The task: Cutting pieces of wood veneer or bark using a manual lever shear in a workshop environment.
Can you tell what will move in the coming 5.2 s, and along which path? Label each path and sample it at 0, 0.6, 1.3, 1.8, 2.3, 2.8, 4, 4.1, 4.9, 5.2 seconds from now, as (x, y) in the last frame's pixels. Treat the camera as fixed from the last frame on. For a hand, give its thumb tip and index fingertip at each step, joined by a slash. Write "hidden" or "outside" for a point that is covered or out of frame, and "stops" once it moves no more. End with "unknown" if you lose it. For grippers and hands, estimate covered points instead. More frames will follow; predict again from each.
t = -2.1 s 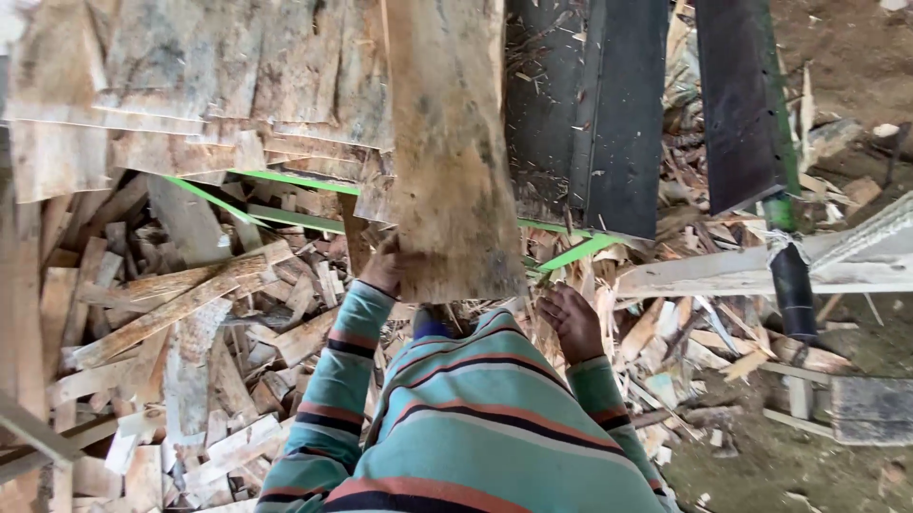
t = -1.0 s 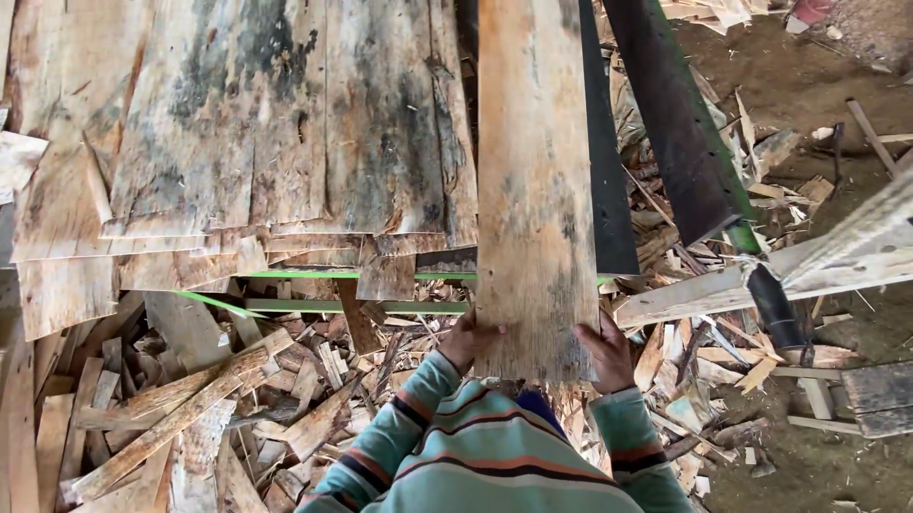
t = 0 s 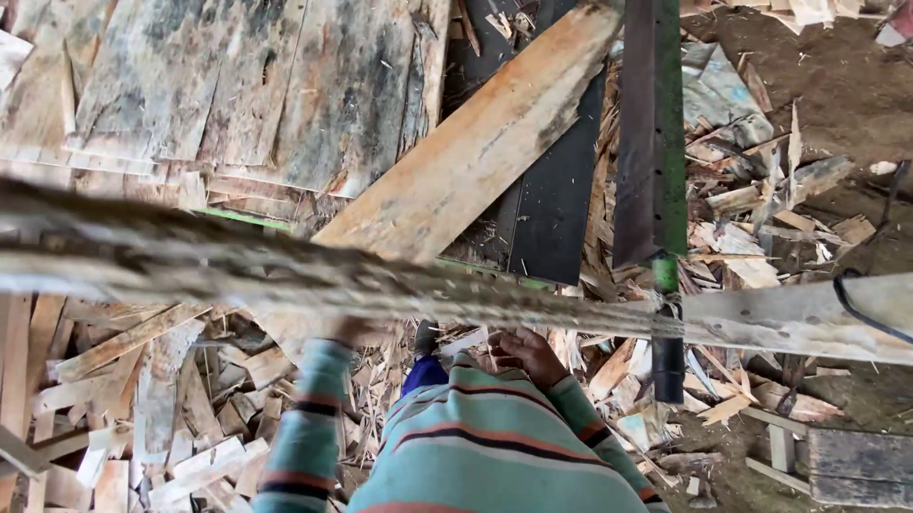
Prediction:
narrow pale veneer strip: (442, 178) (304, 199) (308, 156) (323, 179) (308, 190) (307, 161) (439, 171) (440, 175) (529, 146) (529, 156)
green shear lever with blade: (651, 143) (651, 143) (643, 167) (702, 188) (645, 200) (620, 182) (650, 132) (651, 129) (658, 153) (661, 155)
left hand: (336, 233)/(352, 220) (278, 257)/(283, 238) (195, 154)/(194, 140) (251, 179)/(251, 180) (259, 189)/(266, 181) (252, 170)/(257, 168) (348, 280)/(326, 254) (341, 289)/(324, 272) (475, 256)/(480, 252) (474, 269)/(480, 254)
right hand: (505, 345)/(495, 334) (596, 338)/(590, 328) (622, 342)/(637, 325) (694, 359)/(713, 336) (623, 373)/(648, 358) (598, 351)/(629, 338) (647, 335)/(651, 329) (649, 332)/(655, 326) stops

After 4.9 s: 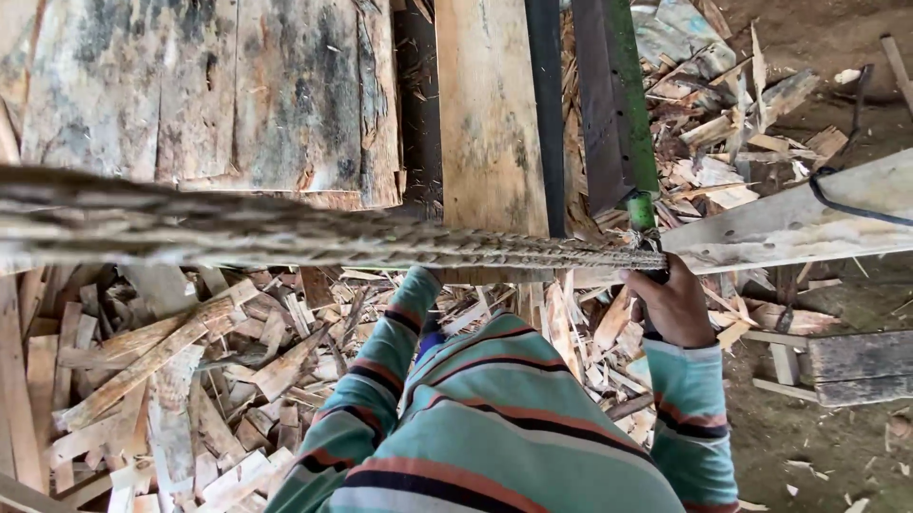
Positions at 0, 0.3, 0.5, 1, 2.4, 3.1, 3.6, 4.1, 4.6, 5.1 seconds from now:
narrow pale veneer strip: (489, 114) (491, 124) (496, 127) (476, 109) (233, 147) hidden hidden hidden hidden hidden
green shear lever with blade: (613, 100) (617, 101) (619, 102) (609, 75) hidden hidden hidden hidden hidden hidden
notched dark-stained veneer sheet: (143, 78) (143, 78) (143, 78) (143, 78) (143, 78) (143, 78) (143, 78) (143, 78) (83, 24) (120, 32)
left hand: (453, 233)/(458, 229) (456, 247)/(460, 231) (437, 234)/(454, 218) (445, 248)/(451, 234) (335, 309)/(317, 286) (105, 389)/(119, 379) (188, 262)/(194, 253) (156, 197)/(117, 178) (172, 189)/(130, 172) (164, 178)/(126, 169)
right hand: (626, 272)/(634, 273) (628, 278)/(639, 270) (627, 279)/(641, 270) (639, 269)/(642, 263) (403, 270)/(394, 242) (187, 344)/(179, 332) (293, 266)/(293, 261) (305, 173)/(326, 158) (328, 169)/(342, 169) (326, 166)/(353, 156)

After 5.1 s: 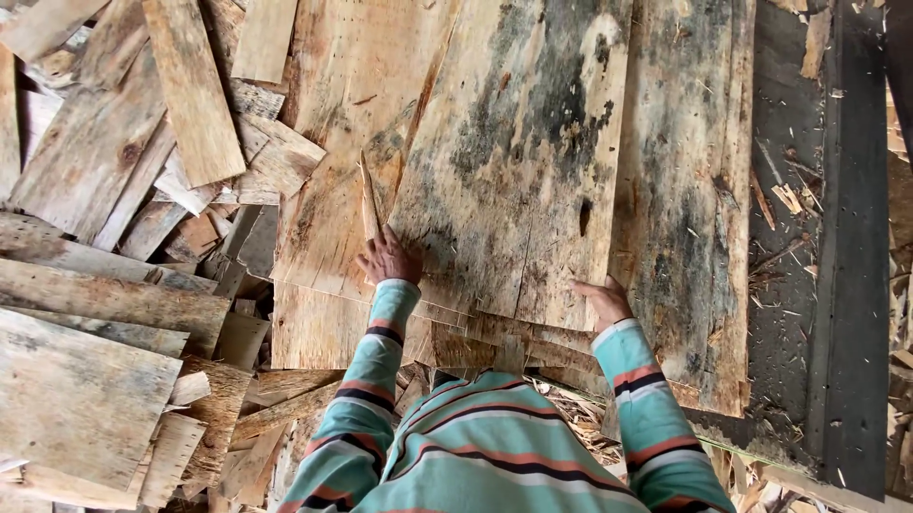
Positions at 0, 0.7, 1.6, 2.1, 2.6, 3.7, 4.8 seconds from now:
notched dark-stained veneer sheet: (514, 135) (523, 129) (260, 79) (277, 113) (289, 142) (311, 124) (341, 131)
left hand: (419, 248)/(385, 227) (477, 284)/(463, 231) (254, 200)/(249, 192) (326, 241)/(313, 230) (368, 231)/(358, 228) (368, 222)/(365, 223) (366, 256)/(365, 247)
right hand: (576, 282)/(596, 276) (608, 254)/(609, 244) (387, 268)/(388, 214) (531, 323)/(536, 308) (483, 311)/(494, 277) (449, 325)/(457, 279) (647, 345)/(693, 345)

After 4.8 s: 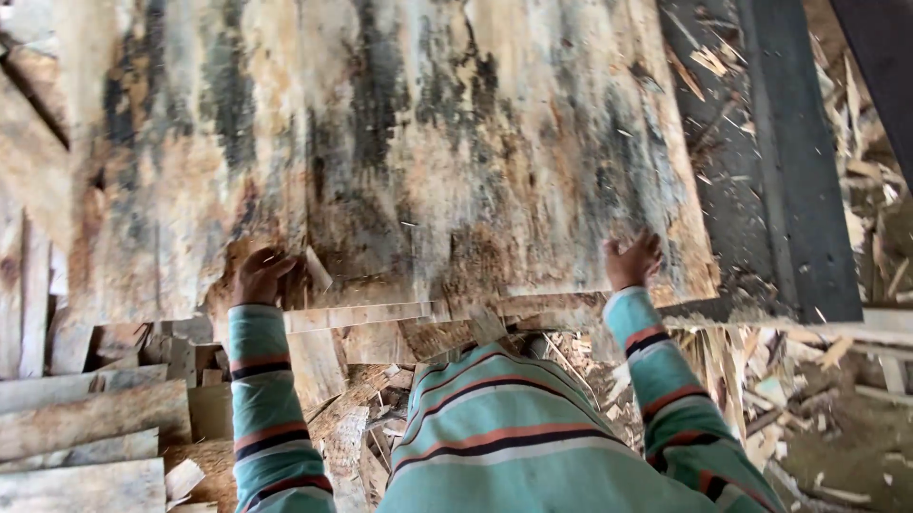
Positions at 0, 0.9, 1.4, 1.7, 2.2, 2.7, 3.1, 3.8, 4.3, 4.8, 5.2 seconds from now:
notched dark-stained veneer sheet: (193, 135) (116, 181) (133, 196) (140, 189) (163, 132) (53, 190) (223, 170) (308, 234) (379, 273) (392, 327) (451, 348)
wide mottled veneer sheet: (492, 128) (458, 112) (508, 93) (513, 94) (518, 90) (540, 80) stops
left hand: (287, 257)/(284, 248) (263, 261)/(250, 260) (249, 274)/(230, 280) (247, 280)/(234, 282) (259, 284)/(246, 278) (107, 360)/(102, 352) (352, 356)/(345, 337) (361, 388)/(340, 380) (368, 423)/(353, 412) (385, 465)/(381, 449) (409, 480)/(398, 456)
right hand: (601, 237)/(643, 221) (665, 208)/(681, 198) (721, 180)/(736, 176) (747, 187)/(782, 186) (501, 254)/(528, 200) (479, 276)/(492, 216) (491, 268)/(508, 206) (500, 322)/(491, 300) (572, 355)/(582, 316) (581, 397)/(571, 357) (629, 448)/(620, 417)

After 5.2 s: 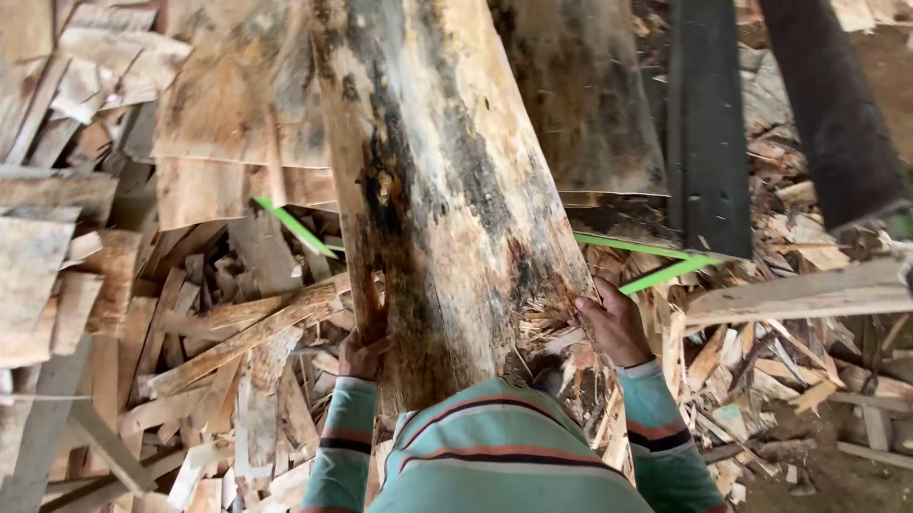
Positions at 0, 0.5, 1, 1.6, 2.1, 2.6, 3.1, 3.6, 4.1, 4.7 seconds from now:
green shear lever with blade: (835, 107) (835, 107) (835, 107) (835, 107) (835, 107) (891, 106) (887, 97) (869, 107) (901, 121) outside
notched dark-stained veneer sheet: (445, 178) (613, 160) (641, 167) (692, 140) (686, 153) (709, 120) (676, 131) (666, 138) (663, 147) (694, 138)
left hand: (391, 338)/(386, 319) (494, 305)/(492, 286) (521, 313)/(519, 305) (574, 315)/(571, 304) (593, 283)/(587, 274) (619, 248)/(615, 239) (598, 231)/(585, 225) (597, 225)/(585, 217) (592, 229)/(587, 225) (606, 257)/(601, 247)
right hand: (581, 301)/(579, 283) (716, 336)/(708, 314) (732, 333)/(731, 319) (779, 331)/(780, 312) outside/(904, 285) outside outside (896, 268)/(892, 233) (895, 273)/(891, 259) outside/(886, 267)

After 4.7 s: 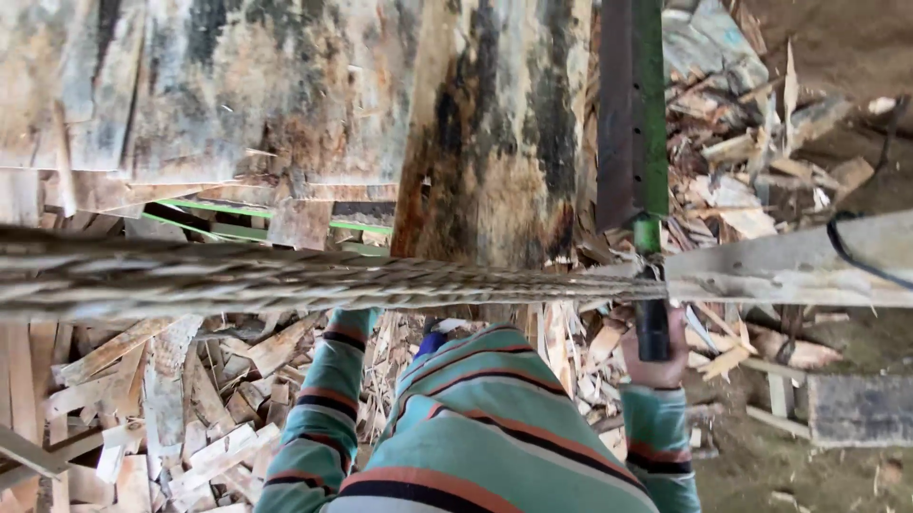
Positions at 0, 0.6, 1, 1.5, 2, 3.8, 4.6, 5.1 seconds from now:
green shear lever with blade: (632, 114) (607, 91) (607, 91) (607, 91) (607, 91) (653, 143) (634, 148) (630, 147)
notched dark-stained veneer sheet: (496, 135) (485, 122) (430, 120) (339, 97) (357, 88) (337, 142) (339, 117) (341, 114)
left hand: (410, 267)/(412, 254) (390, 282)/(393, 254) (353, 271)/(356, 250) (283, 271)/(292, 258) (323, 214)/(332, 211) (199, 164)/(203, 154) (242, 137)/(244, 162) (246, 142)/(259, 158)
right hand: (654, 307)/(626, 286) (529, 300)/(528, 290) (516, 298)/(504, 295) (507, 306)/(497, 305) (520, 315)/(512, 308) (649, 330)/(651, 314) (636, 322)/(643, 302) (619, 308)/(645, 308)

